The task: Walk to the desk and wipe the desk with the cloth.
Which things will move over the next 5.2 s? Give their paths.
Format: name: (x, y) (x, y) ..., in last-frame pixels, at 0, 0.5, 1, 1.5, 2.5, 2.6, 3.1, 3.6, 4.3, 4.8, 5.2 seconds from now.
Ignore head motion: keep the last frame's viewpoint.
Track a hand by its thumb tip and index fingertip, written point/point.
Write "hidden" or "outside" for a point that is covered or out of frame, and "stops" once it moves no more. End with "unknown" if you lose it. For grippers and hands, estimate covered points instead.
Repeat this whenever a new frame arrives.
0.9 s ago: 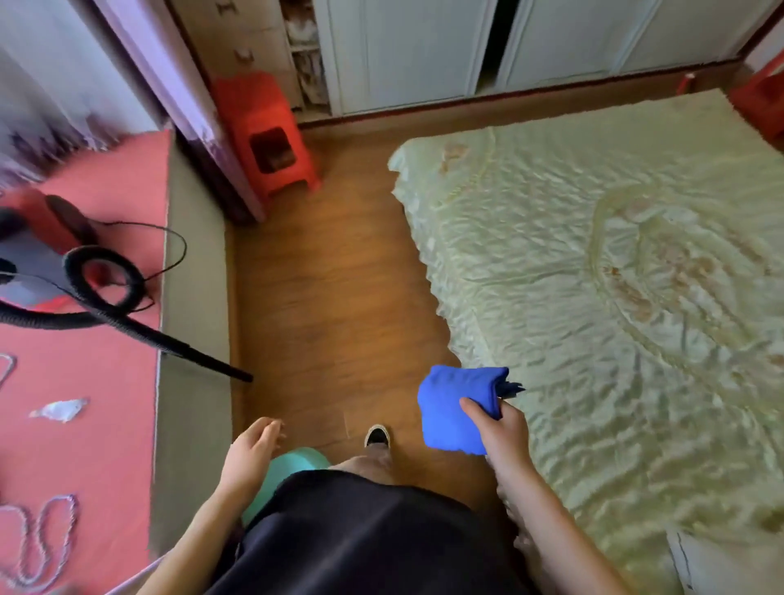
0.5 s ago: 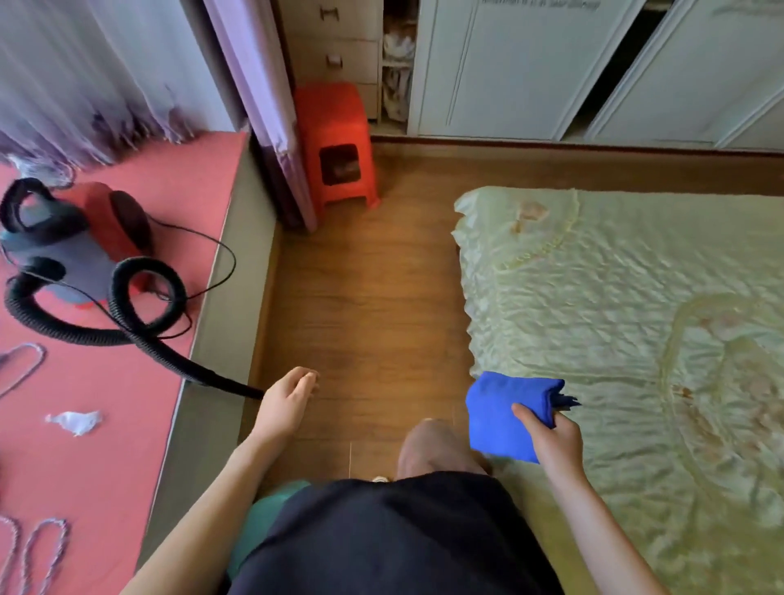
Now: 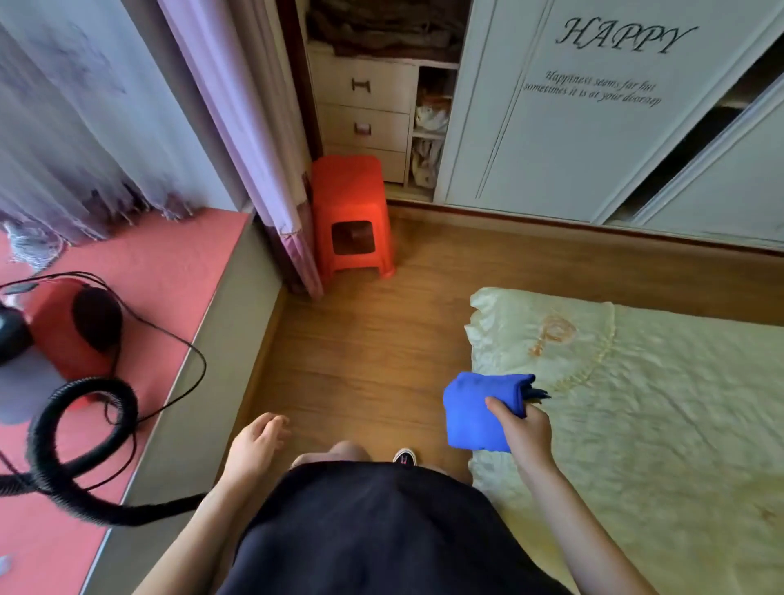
folded blue cloth: (486, 411) (490, 228) (556, 198) (648, 142) outside outside outside outside outside outside outside
left hand: (280, 422)/(293, 431) (321, 231)/(327, 242) (448, 133)/(448, 141) (517, 100)/(519, 107) outside outside outside outside outside outside outside
right hand: (489, 400)/(492, 405) (494, 222)/(494, 229) (562, 186)/(564, 204) (657, 132)/(659, 148) outside outside outside outside outside outside outside

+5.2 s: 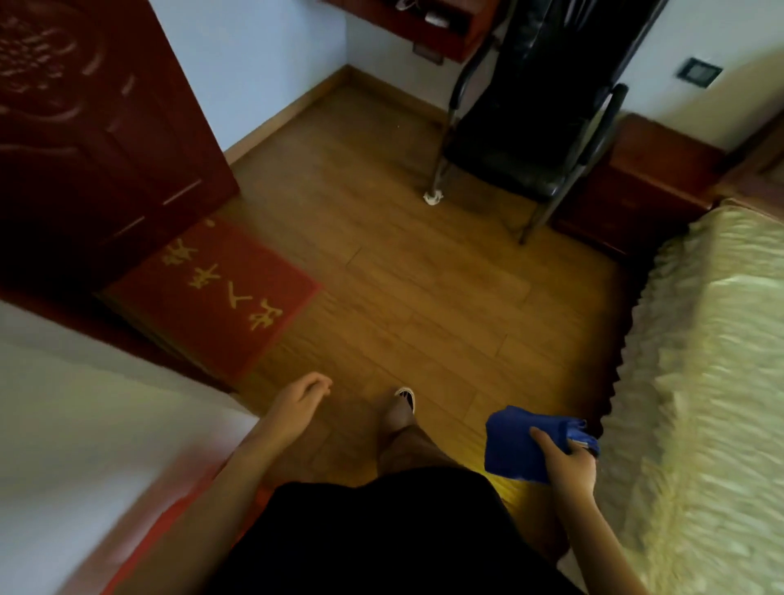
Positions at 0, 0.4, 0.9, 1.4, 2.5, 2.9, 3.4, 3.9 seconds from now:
folded blue cloth: (529, 445) (500, 250) (489, 141) (514, 89) outside outside outside outside
left hand: (324, 382)/(335, 388) (314, 286)/(325, 289) (332, 152)/(338, 158) (396, 54)/(403, 56) outside outside outside outside
right hand: (535, 430)/(541, 436) (503, 241)/(508, 244) (491, 130)/(497, 137) (518, 79)/(524, 87) outside outside outside outside

